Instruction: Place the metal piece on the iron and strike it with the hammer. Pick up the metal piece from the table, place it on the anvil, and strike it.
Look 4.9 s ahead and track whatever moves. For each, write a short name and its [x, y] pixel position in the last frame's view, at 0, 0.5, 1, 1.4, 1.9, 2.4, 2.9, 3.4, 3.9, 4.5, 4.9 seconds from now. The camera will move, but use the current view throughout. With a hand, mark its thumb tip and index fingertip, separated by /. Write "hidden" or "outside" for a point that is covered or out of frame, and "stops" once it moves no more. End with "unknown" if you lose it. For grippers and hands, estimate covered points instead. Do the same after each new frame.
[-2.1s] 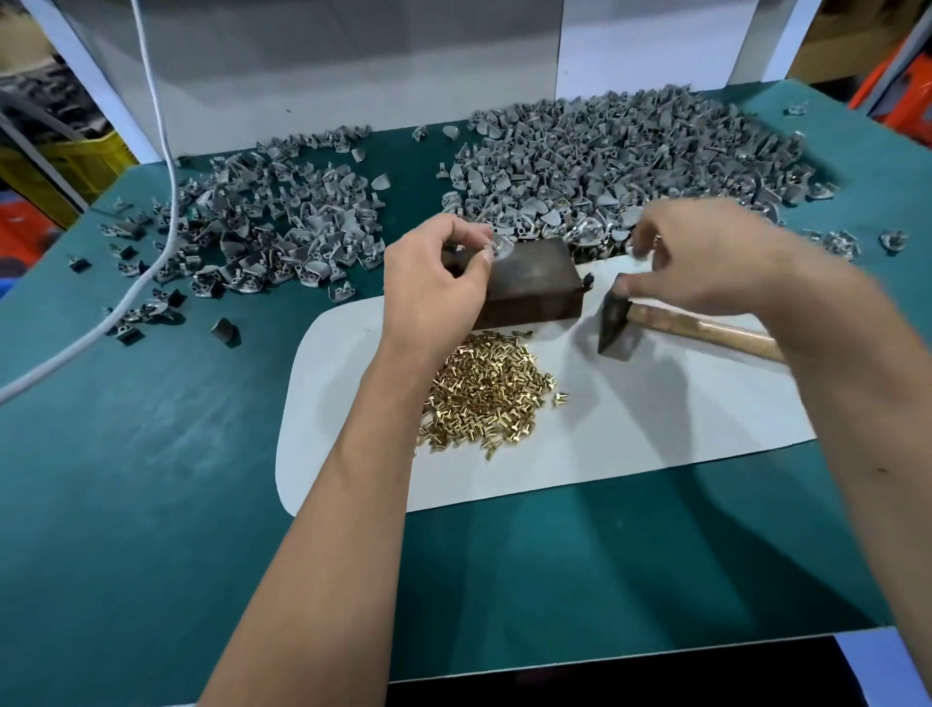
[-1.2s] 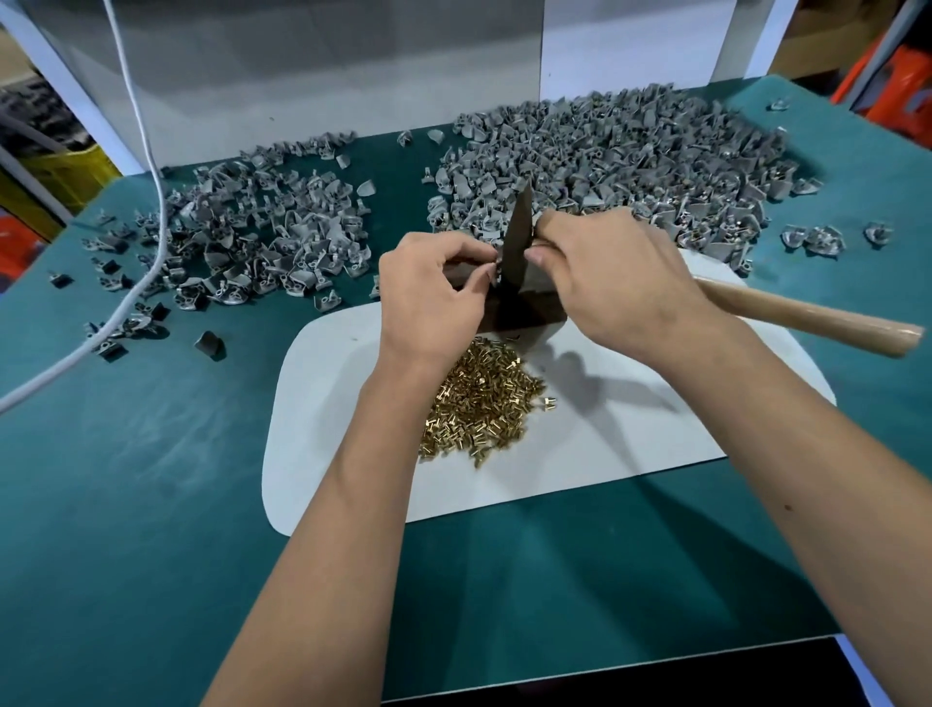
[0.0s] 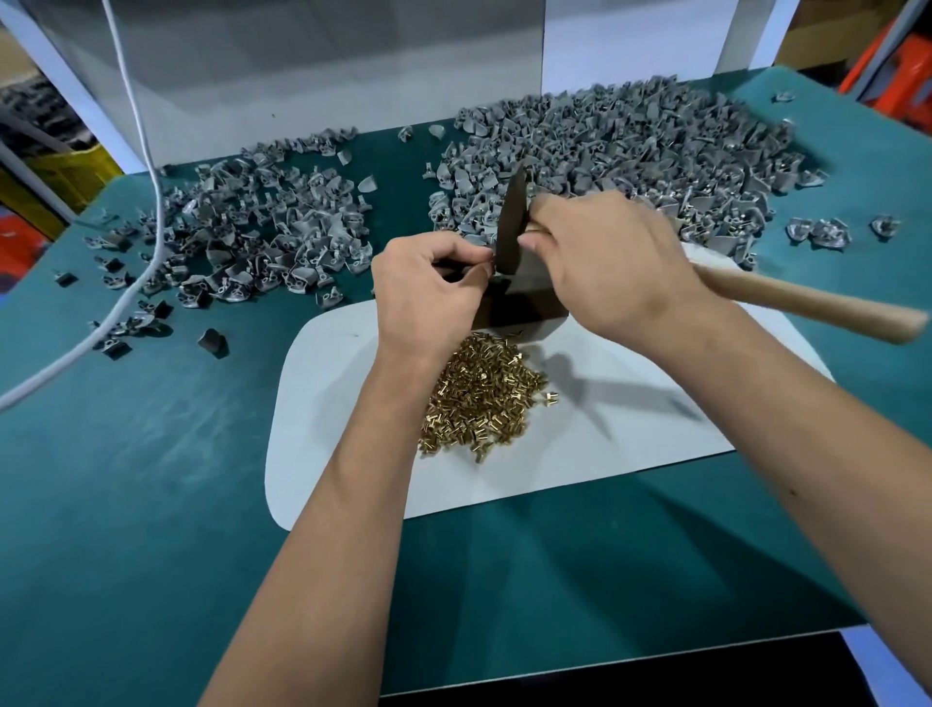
wooden-handled hammer: [735, 286] [720, 276] [774, 285] [761, 296] [719, 255] [848, 307] [858, 307] [791, 335] [791, 335] [585, 227] [804, 302]
small grey metal piece: [492, 271] [489, 273] [484, 275] [487, 273] [486, 275] [487, 274] [483, 266] [501, 252] [505, 257] [495, 261] [494, 263]
left hand: [481, 270]/[490, 257] [476, 271]/[484, 259] [476, 269]/[479, 254] [476, 276]/[477, 259] [476, 277]/[474, 261] [476, 278]/[480, 257] [474, 268]/[484, 256] [489, 268]/[492, 260] [506, 275]/[497, 243] [501, 288]/[493, 235] [498, 287]/[490, 241]
right hand: [523, 221]/[534, 225] [519, 214]/[531, 220] [544, 169]/[552, 181] [534, 157]/[541, 158] [507, 211]/[522, 213] [559, 200]/[563, 212] [620, 317]/[645, 305] [516, 241]/[511, 236] [517, 255]/[512, 250] [602, 231]/[628, 254] [540, 206]/[552, 227]

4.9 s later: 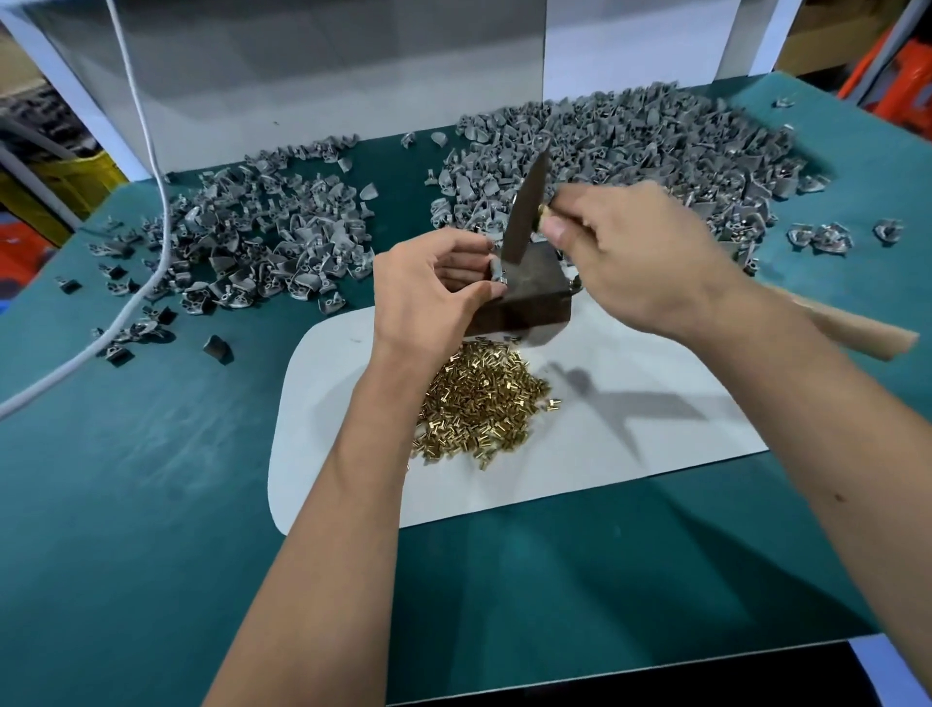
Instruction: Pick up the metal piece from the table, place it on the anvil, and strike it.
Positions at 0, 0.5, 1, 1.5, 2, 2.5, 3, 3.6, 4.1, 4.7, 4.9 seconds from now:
wooden-handled hammer: [808, 311] [780, 304] [857, 315] [857, 370] [753, 341] stops
small grey metal piece: [497, 270] [494, 269] [492, 260] [493, 258] [507, 262] [514, 261] [507, 248] [509, 254] [514, 254] [520, 256] [516, 248]
left hand: [501, 294]/[492, 248] [498, 297]/[490, 254] [494, 283]/[479, 245] [481, 270]/[492, 242] [512, 284]/[499, 247] [514, 284]/[507, 248] [489, 251]/[503, 233] [504, 252]/[507, 242] [508, 281]/[504, 250] [523, 285]/[514, 257] [515, 270]/[506, 246]
right hand: [542, 214]/[554, 234] [542, 219]/[551, 237] [593, 211]/[611, 234] [606, 270]/[604, 263] [528, 258]/[520, 256] [538, 259]/[533, 257] [537, 246]/[535, 243] [529, 251]/[527, 251] [534, 253]/[530, 254] [537, 263]/[529, 262] [546, 249]/[534, 242]

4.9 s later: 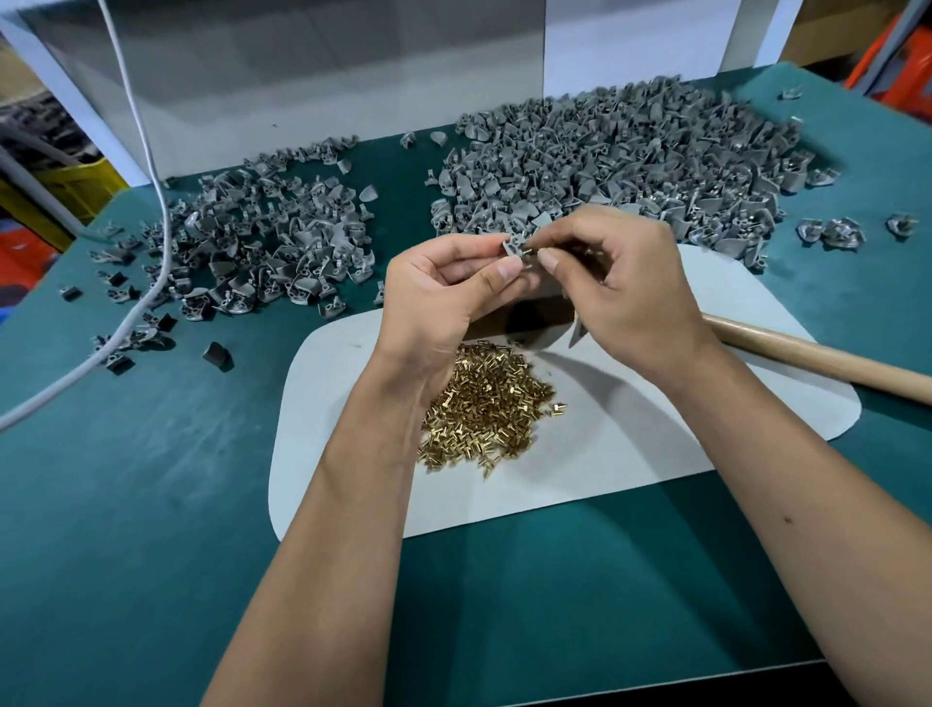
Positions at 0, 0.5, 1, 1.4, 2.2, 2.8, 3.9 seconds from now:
wooden-handled hammer: [763, 343] [763, 343] [763, 343] [763, 343] [623, 214] [815, 285] [555, 156]
small grey metal piece: [517, 249] [529, 260] [540, 245] [540, 253] [519, 280] stops
left hand: [516, 272]/[507, 248] [518, 263]/[523, 252] [537, 278]/[526, 251] [542, 290]/[540, 239] [506, 283]/[504, 266] [505, 284]/[508, 277] [498, 286]/[504, 278]
right hand: [548, 250]/[536, 243] [549, 243]/[546, 242] [561, 240]/[561, 243] [561, 249]/[558, 253] [631, 215]/[654, 256] [565, 210]/[587, 236] [564, 193]/[576, 208]

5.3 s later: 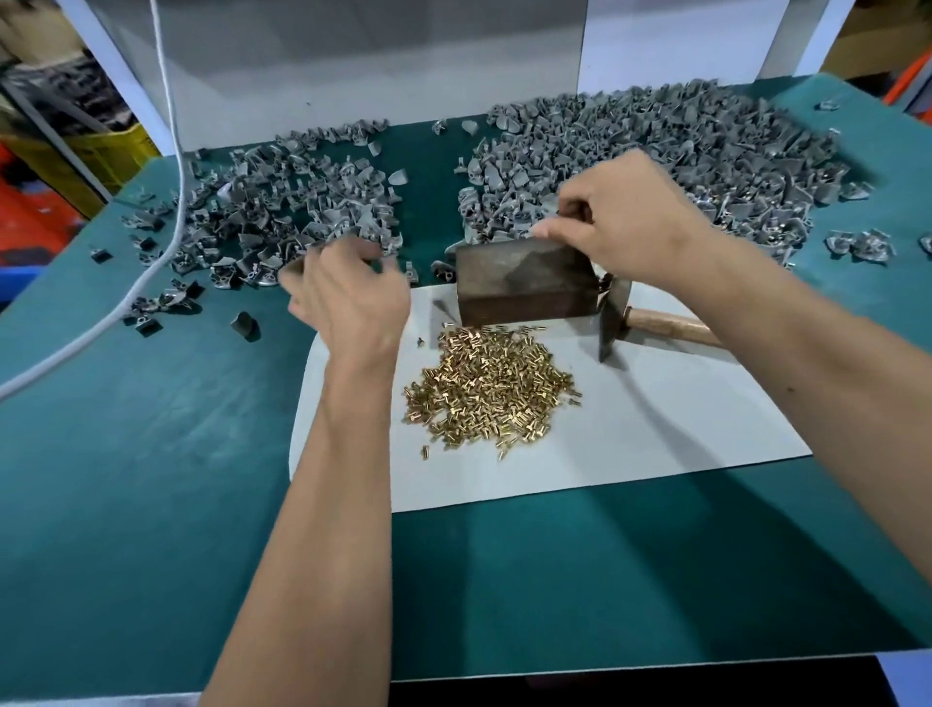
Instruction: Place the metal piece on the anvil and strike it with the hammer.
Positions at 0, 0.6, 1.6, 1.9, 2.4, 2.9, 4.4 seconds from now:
small grey metal piece: hidden [352, 255] [520, 239] [544, 248] [551, 253] [549, 258] [545, 242]
left hand: [381, 257]/[374, 249] [352, 267]/[350, 241] [530, 264]/[515, 224] [556, 277]/[536, 238] [559, 286]/[548, 242] [553, 284]/[544, 245] [542, 275]/[531, 241]
right hand: [528, 228]/[577, 241] [410, 334]/[421, 323] [547, 263]/[544, 249] [559, 246]/[553, 234] [563, 244]/[556, 242] [565, 249]/[555, 249] [568, 249]/[565, 246]

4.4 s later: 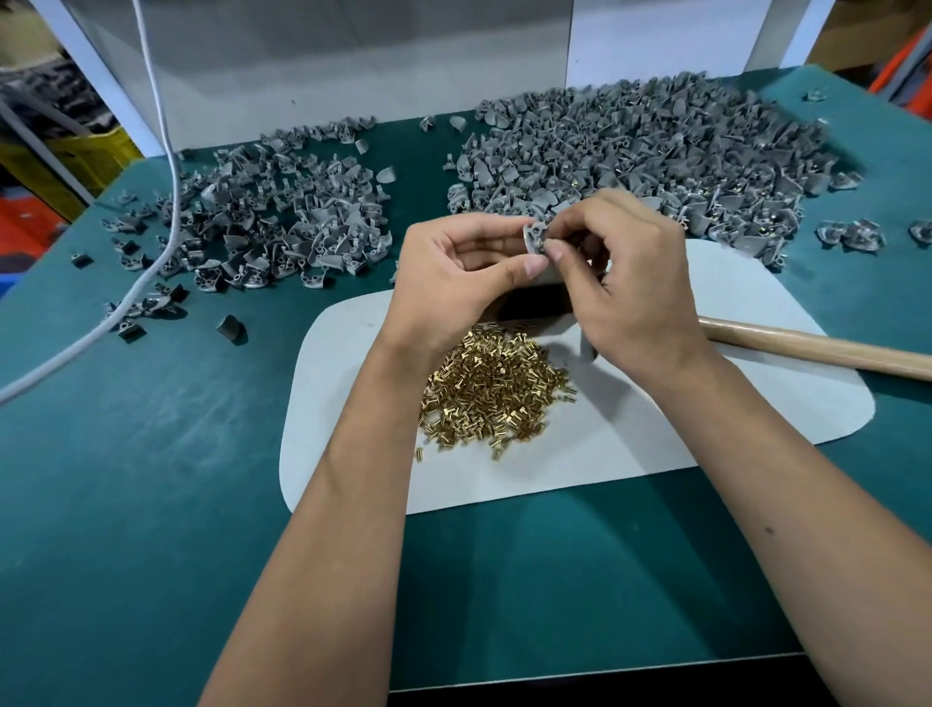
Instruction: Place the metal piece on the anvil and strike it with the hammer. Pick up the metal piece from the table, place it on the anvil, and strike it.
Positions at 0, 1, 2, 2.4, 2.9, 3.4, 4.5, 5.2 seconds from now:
wooden-handled hammer: [775, 341] [775, 341] [573, 165] [578, 112] [854, 268] [863, 328] [633, 259] [733, 329]
small grey metal piece: [536, 238] [532, 263] [530, 266] [529, 265] [526, 268] [529, 266] [523, 263] [519, 259]
left hand: [533, 271]/[521, 237] [539, 275]/[524, 256] [516, 277]/[517, 268] [519, 275]/[515, 267] [519, 279]/[517, 267] [518, 280]/[519, 266] [508, 272]/[520, 267] [503, 262]/[514, 258]
right hand: [559, 244]/[556, 241] [590, 256]/[598, 254] [587, 168]/[600, 207] [576, 146]/[584, 173] [560, 201]/[578, 222] [563, 198]/[578, 212] [637, 278]/[669, 276] [513, 268]/[522, 258]

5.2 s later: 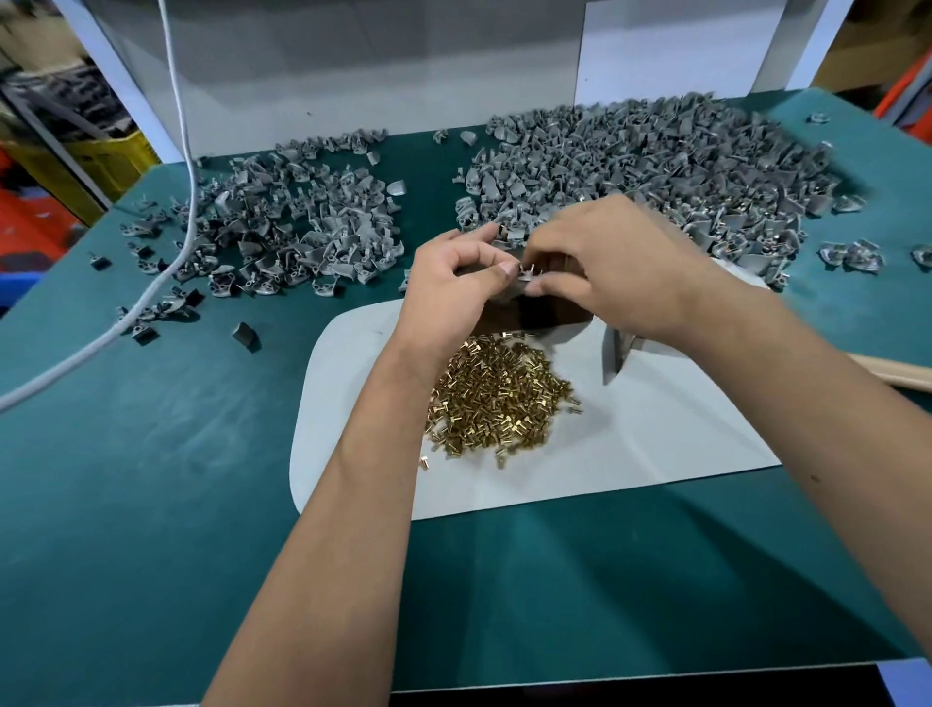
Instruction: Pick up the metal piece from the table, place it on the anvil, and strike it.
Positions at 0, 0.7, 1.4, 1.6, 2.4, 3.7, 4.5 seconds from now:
small grey metal piece: hidden hidden hidden [361, 257] [539, 252] [545, 245] [558, 249]
left hand: [510, 275]/[522, 272] [376, 292]/[387, 278] [372, 286]/[375, 254] [368, 262]/[361, 237] [543, 285]/[529, 241] [549, 280]/[530, 241] [558, 280]/[547, 253]
right hand: [520, 281]/[529, 272] [526, 205]/[580, 225] [457, 313]/[444, 320] [449, 314]/[432, 325] [563, 262]/[550, 244] [566, 248]/[565, 231] [580, 249]/[577, 246]

